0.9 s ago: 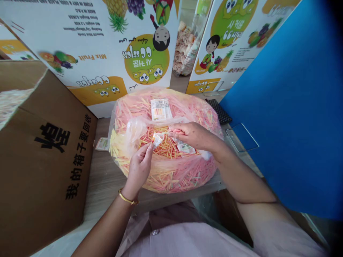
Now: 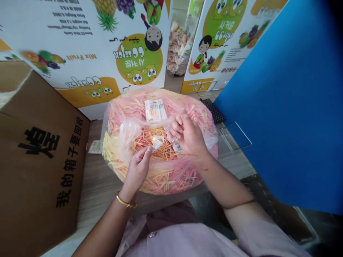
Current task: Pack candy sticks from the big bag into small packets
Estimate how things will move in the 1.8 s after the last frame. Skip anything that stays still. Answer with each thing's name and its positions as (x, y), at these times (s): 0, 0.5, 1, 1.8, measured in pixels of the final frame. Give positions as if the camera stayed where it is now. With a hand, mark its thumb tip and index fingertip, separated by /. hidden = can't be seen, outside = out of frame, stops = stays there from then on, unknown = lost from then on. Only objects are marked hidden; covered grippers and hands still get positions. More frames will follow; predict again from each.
small bunch of candy sticks: (180, 120) (172, 127) (166, 129) (154, 146)
right hand: (183, 106)/(179, 127) (166, 118)/(158, 138) (155, 123)/(155, 136) (160, 127)/(158, 123)

